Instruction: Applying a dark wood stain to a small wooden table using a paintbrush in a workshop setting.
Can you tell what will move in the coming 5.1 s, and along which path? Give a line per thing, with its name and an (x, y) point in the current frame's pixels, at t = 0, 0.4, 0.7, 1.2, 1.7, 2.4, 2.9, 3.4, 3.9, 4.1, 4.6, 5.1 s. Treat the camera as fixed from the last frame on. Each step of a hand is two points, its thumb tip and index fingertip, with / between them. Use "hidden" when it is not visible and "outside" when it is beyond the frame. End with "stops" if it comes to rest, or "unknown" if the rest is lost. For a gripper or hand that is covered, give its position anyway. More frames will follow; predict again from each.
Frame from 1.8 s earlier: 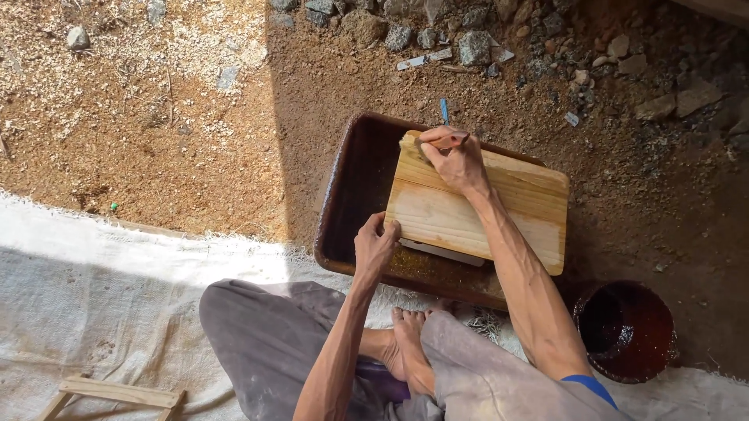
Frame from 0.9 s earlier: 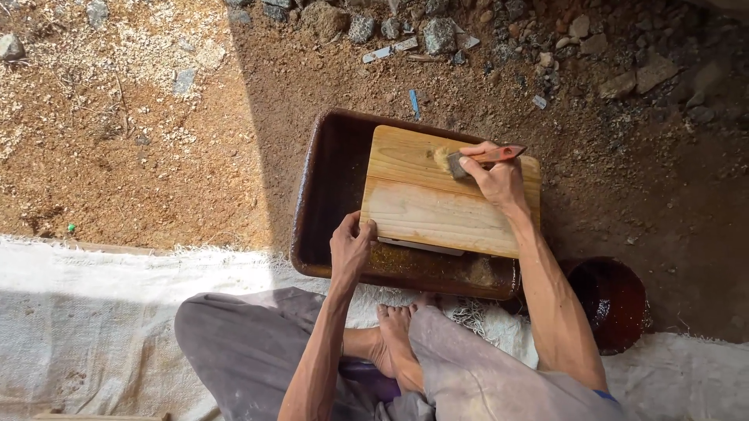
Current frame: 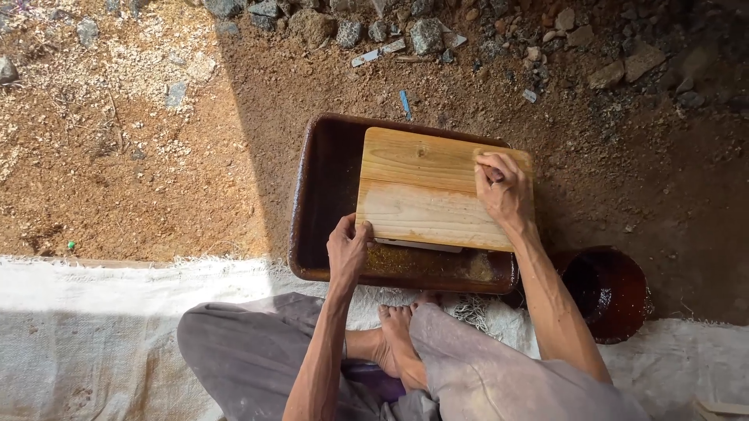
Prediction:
paintbrush with red-tipped handle: (491, 171) (531, 151) (532, 160) (546, 163) (544, 209) (399, 177) (524, 187) (441, 179) (441, 168) (385, 143) (534, 146) (439, 129)
left hand: (367, 223)/(365, 217) (365, 224)/(364, 216) (376, 225)/(366, 201) (353, 231)/(339, 218) (361, 227)/(364, 229) stops
right hand: (478, 169)/(477, 163) (521, 157)/(524, 155) (527, 159)/(526, 157) (535, 164)/(538, 159) (528, 200)/(533, 195) (383, 175)/(383, 173) (516, 184)/(518, 183) (426, 177)/(430, 175) (442, 173)/(445, 166) (373, 139)/(373, 145) (524, 153)/(525, 155) (423, 128)/(425, 124)

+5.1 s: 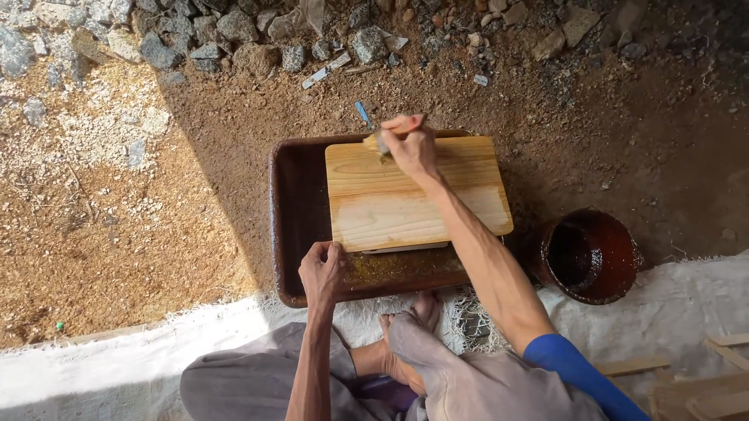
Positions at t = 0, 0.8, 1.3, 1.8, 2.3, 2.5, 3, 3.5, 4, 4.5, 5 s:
paintbrush with red-tipped handle: (393, 132) (595, 248) (594, 254) (564, 215) (435, 219) (491, 197) (477, 242) (507, 241) (514, 239) (445, 249) (392, 250)
left hand: (340, 245)/(344, 249) (343, 239)/(341, 224) (356, 235)/(343, 237) (339, 241)/(336, 229) (341, 245)/(336, 229) (344, 245)/(338, 231) (343, 245)/(337, 231) (343, 245)/(339, 231) (346, 243)/(339, 229) (261, 261)/(256, 248) (259, 282)/(257, 274)
right hand: (377, 135)/(378, 131) (577, 245)/(581, 240) (584, 252)/(588, 244) (556, 204)/(559, 197) (426, 230)/(422, 212) (486, 195)/(492, 192) (479, 238)/(465, 223) (501, 241)/(501, 234) (501, 237)/(501, 232) (432, 256)/(422, 255) (384, 253)/(375, 251)

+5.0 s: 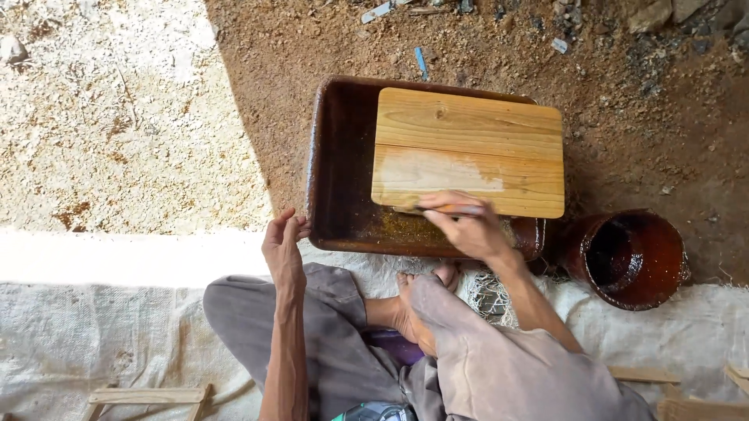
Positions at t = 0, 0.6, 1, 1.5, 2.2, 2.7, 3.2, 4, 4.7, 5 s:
small wooden folding table: (468, 153) (474, 156) (480, 155) (476, 154) (457, 155) stops
paintbrush with red-tipped handle: (440, 209) (534, 223) (493, 219) (528, 204) (411, 181) (483, 182) (450, 186) (512, 176) (411, 146) (410, 143)
left hand: (295, 217)/(292, 209) (379, 202)/(372, 193) (381, 201)/(373, 195) (378, 202)/(374, 193) (367, 221)/(368, 210) (377, 206)/(376, 202) stops
right hand: (429, 211)/(421, 207) (514, 220)/(511, 215) (477, 219)/(474, 214) (505, 200)/(504, 198) (394, 191)/(388, 189) (463, 193)/(461, 188) (430, 199)/(424, 193) (498, 187)/(492, 177) (403, 156)/(397, 150) (400, 155)/(397, 150)

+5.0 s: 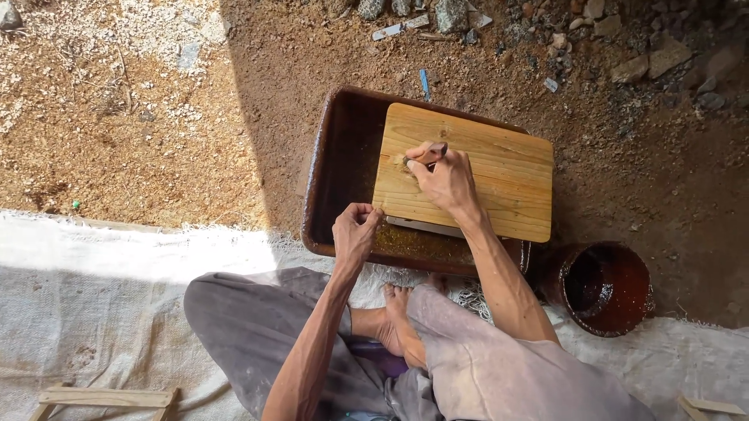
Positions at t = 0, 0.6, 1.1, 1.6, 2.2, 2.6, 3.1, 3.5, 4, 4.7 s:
small wooden folding table: (465, 172) (465, 171) (466, 171) (472, 171) (475, 172) (481, 178) stops
paintbrush with red-tipped handle: (423, 157) (439, 173) (457, 176) (411, 165) (586, 183) (397, 149) (597, 176) (416, 136) (571, 153) (589, 140)
right hand: (412, 167)/(409, 162) (420, 183)/(418, 177) (442, 185)/(441, 177) (398, 167)/(398, 163) (573, 179)/(577, 175) (384, 145)/(385, 154) (591, 170)/(600, 169) (403, 136)/(405, 142) (562, 151)/(562, 148) (572, 136)/(575, 134)

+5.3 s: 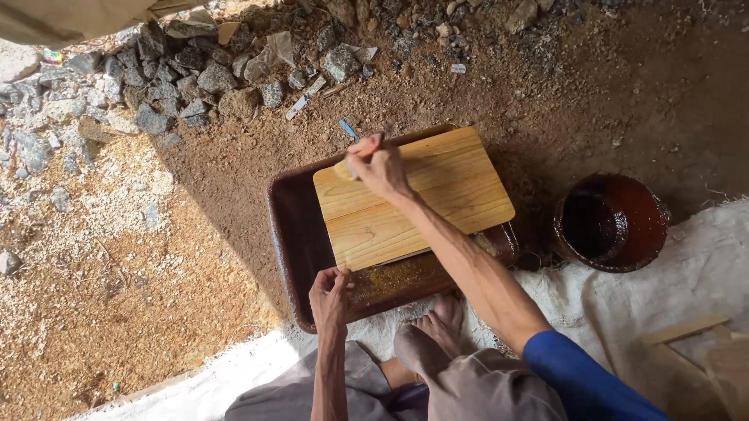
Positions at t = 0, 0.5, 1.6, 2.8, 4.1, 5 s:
paintbrush with red-tipped handle: (360, 154) (379, 180) (369, 210) (544, 215) (362, 306) (388, 296)
left hand: (349, 269)/(346, 274) (348, 271)/(345, 275) (298, 311)/(302, 304) (221, 353)/(220, 348) (262, 317)/(263, 313) (274, 303)/(277, 296)
right hand: (349, 155)/(354, 162) (381, 185)/(382, 181) (356, 210)/(364, 218) (536, 206)/(534, 202) (359, 309)/(347, 304) (374, 300)/(370, 302)

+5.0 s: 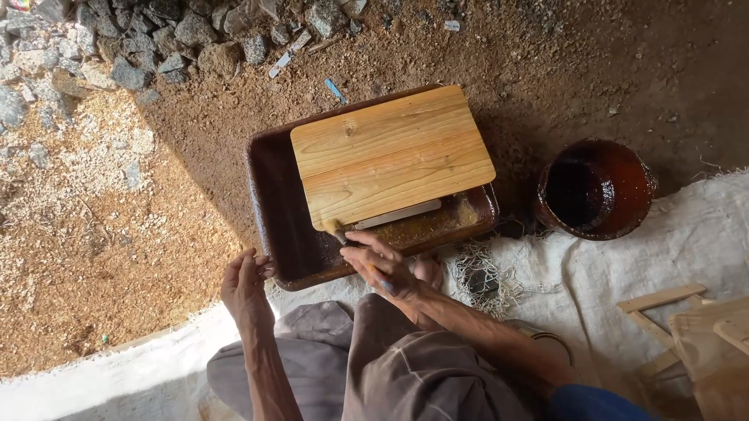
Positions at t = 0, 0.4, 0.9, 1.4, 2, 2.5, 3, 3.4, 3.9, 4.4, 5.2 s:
small wooden folding table: (392, 158) (392, 158) (391, 155) (388, 141) (366, 118) (365, 130) (370, 127) (367, 126) (367, 122) (367, 122) (348, 128)
paintbrush with red-tipped handle: (360, 253) (483, 213) (575, 211) (580, 217) (557, 205) (592, 187) (584, 187) (597, 188) (604, 202) (508, 194) (461, 187)
left hand: (248, 258)/(252, 251) (258, 251)/(262, 247) (319, 219)/(326, 227) (311, 205)/(321, 212) (295, 165)/(306, 174) (292, 176)/(298, 187) (295, 175)/(286, 174) (298, 183)/(293, 179) outside (28, 419)/(50, 393) (292, 175)/(305, 182)
right hand: (347, 256)/(341, 257) (472, 207)/(471, 203) (566, 205)/(572, 198) (570, 208)/(577, 203) (548, 198)/(556, 192) (576, 188)/(581, 180) (565, 190)/(569, 182) (591, 185)/(594, 179) (599, 198)/(605, 188) (494, 189)/(506, 178) (448, 184)/(453, 175)

